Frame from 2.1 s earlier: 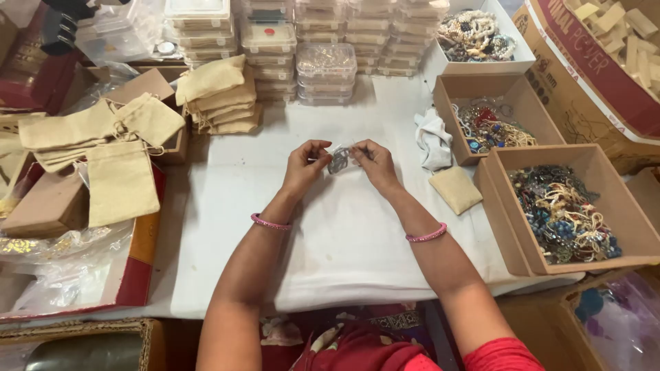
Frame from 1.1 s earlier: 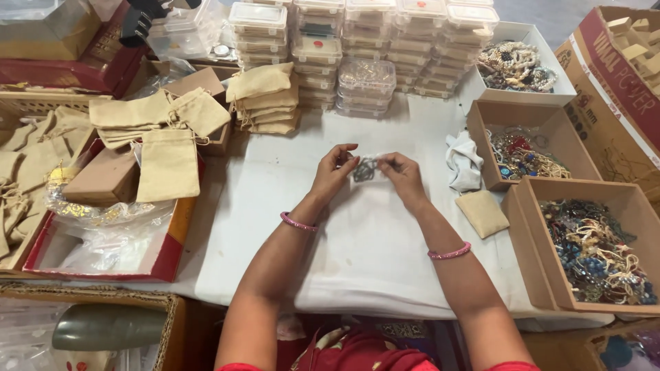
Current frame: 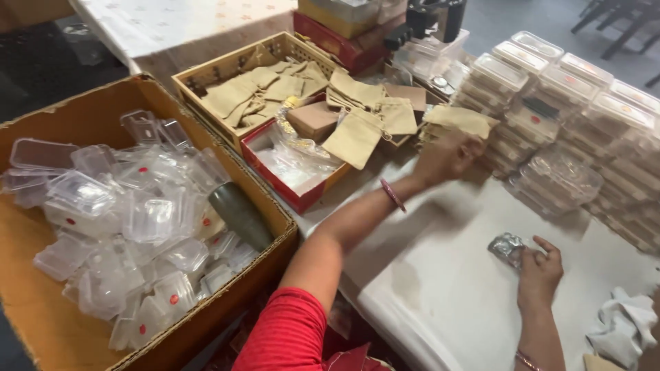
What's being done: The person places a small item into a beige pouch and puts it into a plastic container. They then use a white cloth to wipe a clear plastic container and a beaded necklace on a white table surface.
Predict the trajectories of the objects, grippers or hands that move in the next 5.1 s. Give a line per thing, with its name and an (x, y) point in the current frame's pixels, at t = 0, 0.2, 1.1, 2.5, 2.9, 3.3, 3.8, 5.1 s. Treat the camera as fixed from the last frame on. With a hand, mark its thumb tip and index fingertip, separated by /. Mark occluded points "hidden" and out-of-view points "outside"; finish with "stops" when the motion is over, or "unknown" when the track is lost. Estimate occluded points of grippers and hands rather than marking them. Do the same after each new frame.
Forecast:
small jewelry item in a clear bag: (507, 248) (508, 249) (508, 249) (506, 245) (492, 262) (503, 257) (523, 253) (499, 252)
small beige drawstring pouch: (397, 115) (397, 115) (401, 124) (490, 219) (489, 220) (500, 218) (523, 224) (512, 239)
left hand: (473, 159)/(477, 142) (390, 94)/(394, 82) (389, 103)/(390, 96) (498, 233)/(493, 229) (502, 244)/(500, 239) (501, 246)/(503, 239) (510, 243)/(510, 227) (493, 259)/(501, 244)
right hand: (525, 248)/(534, 237) (525, 248)/(533, 238) (523, 247)/(527, 236) (508, 249)/(516, 253) (499, 253)/(503, 252) (501, 253)/(523, 244) (517, 252)/(532, 253) (513, 260)/(513, 254)

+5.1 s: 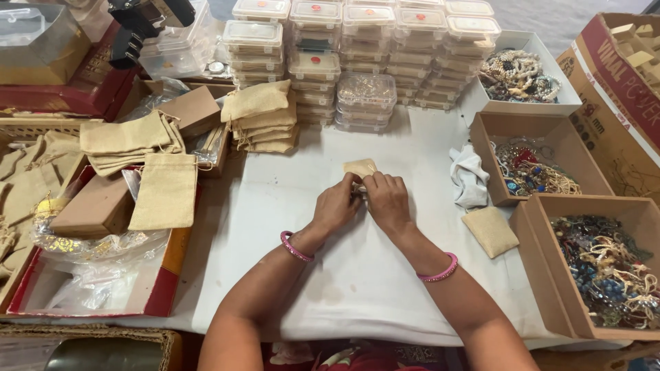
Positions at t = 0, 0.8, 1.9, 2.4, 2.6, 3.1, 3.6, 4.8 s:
small beige drawstring pouch: (360, 171) (358, 171) (363, 194) (352, 180) (352, 177) (356, 178) stops
left hand: (359, 197)/(356, 181) (360, 192)/(352, 185) (331, 166)/(338, 168) (356, 197)/(342, 169) (339, 197)/(343, 178) (331, 182)/(326, 178) (342, 191)/(335, 187) (353, 202)/(352, 191)
right hand: (372, 188)/(368, 184) (369, 185)/(366, 177) (368, 187)/(372, 192) (374, 195)/(367, 185) (385, 181)/(379, 181) (388, 180)/(386, 176) (387, 176)/(383, 173) (361, 191)/(364, 189)

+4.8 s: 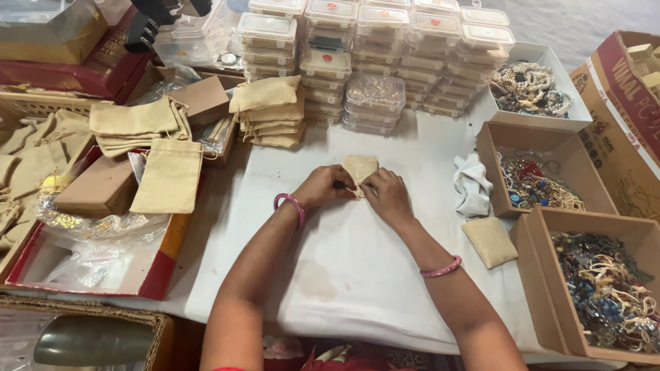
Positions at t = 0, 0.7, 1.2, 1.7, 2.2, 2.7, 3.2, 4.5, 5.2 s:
small beige drawstring pouch: (360, 172) (361, 170) (360, 172) (363, 169) (364, 176) (364, 191) (366, 188) (360, 188) (360, 184)
left hand: (354, 198)/(354, 187) (355, 183)/(354, 178) (356, 186)/(355, 182) (357, 190)/(356, 184) (355, 191)/(355, 186) (364, 190)/(363, 185) (360, 181)/(361, 176) (362, 192)/(358, 181) (356, 182)/(345, 164)
right hand: (363, 188)/(365, 186) (363, 188)/(366, 182) (361, 200)/(361, 184) (369, 196)/(365, 188) (368, 194)/(366, 183) (367, 192)/(365, 181) (370, 185)/(370, 168) (365, 188)/(365, 182) (362, 183)/(364, 171)

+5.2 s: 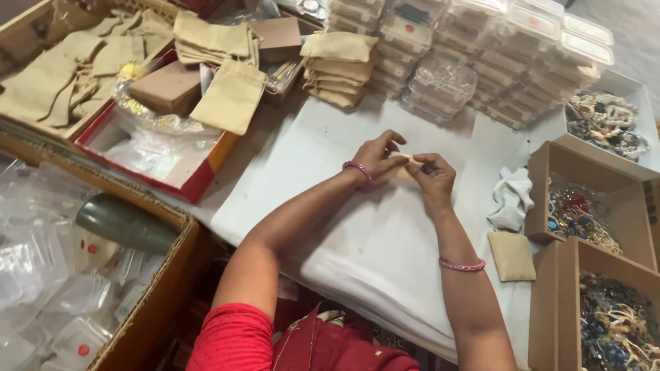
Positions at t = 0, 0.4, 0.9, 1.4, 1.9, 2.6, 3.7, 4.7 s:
small beige drawstring pouch: (406, 166) (391, 179) (404, 170) (415, 162) (417, 174) (459, 157) (414, 157) (422, 154)
small clear plastic container: hidden hidden hidden hidden (107, 245) (410, 156) (421, 154) (422, 154)
left hand: (404, 163)/(399, 142) (388, 173)/(393, 155) (45, 211)/(13, 212) (117, 288)/(119, 291) (116, 275)/(109, 230) (404, 154)/(434, 144) (404, 135)/(397, 126) (404, 173)/(409, 153)
right hand: (409, 167)/(414, 156) (399, 178)/(397, 168) unknown

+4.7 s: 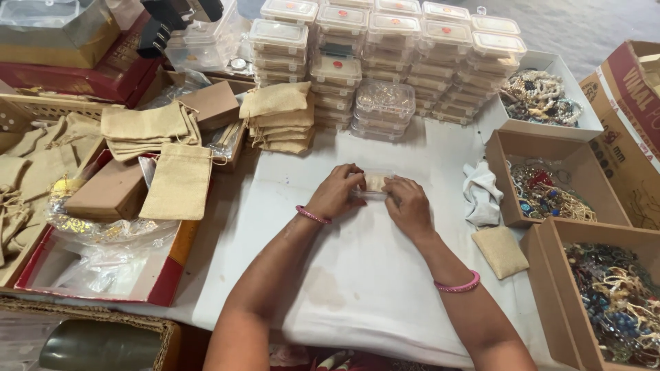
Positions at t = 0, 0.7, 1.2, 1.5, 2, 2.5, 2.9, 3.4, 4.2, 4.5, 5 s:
small clear plastic container: (375, 184) (371, 180) (366, 69) (336, 56) (335, 62) stops
clear plastic container with red sticker: hidden hidden hidden hidden hidden hidden hidden hidden (242, 188) (384, 191) (377, 193)
white cloth: (482, 194) (482, 194) (482, 194) (482, 194) (482, 194) (419, 185) (398, 173) (399, 181) (438, 184) (448, 180) (395, 178)
left hand: (364, 206)/(363, 186) (372, 194)/(362, 157) (364, 187)/(357, 177) (363, 185)/(357, 174) (359, 192)/(355, 182) (344, 210)/(341, 201) (153, 226)/(135, 203) outside (230, 209)/(199, 170) (383, 209)/(374, 172) (379, 216)/(373, 163)
right hand: (391, 196)/(385, 190) (379, 197)/(383, 177) (366, 89)/(371, 69) (330, 66)/(338, 49) (420, 191)/(430, 179) (418, 193)/(409, 184) (405, 192)/(398, 184) (407, 187)/(404, 180) (401, 205)/(413, 181) (432, 195)/(428, 180) (381, 208)/(376, 197)

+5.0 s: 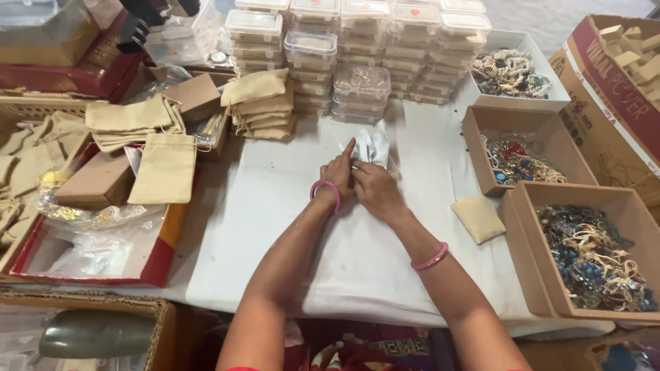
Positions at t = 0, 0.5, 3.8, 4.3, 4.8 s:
clear plastic container with red sticker: (358, 168) (362, 169) hidden hidden (392, 181)
white cloth: (371, 148) (384, 149) (411, 197) (400, 184) (421, 160)
left hand: (362, 190)/(352, 139) (368, 191)/(350, 134) (396, 223)/(403, 194) (394, 204)/(398, 169) (396, 200)/(386, 147)
right hand: (360, 179)/(355, 169) (372, 167)/(373, 154) unknown

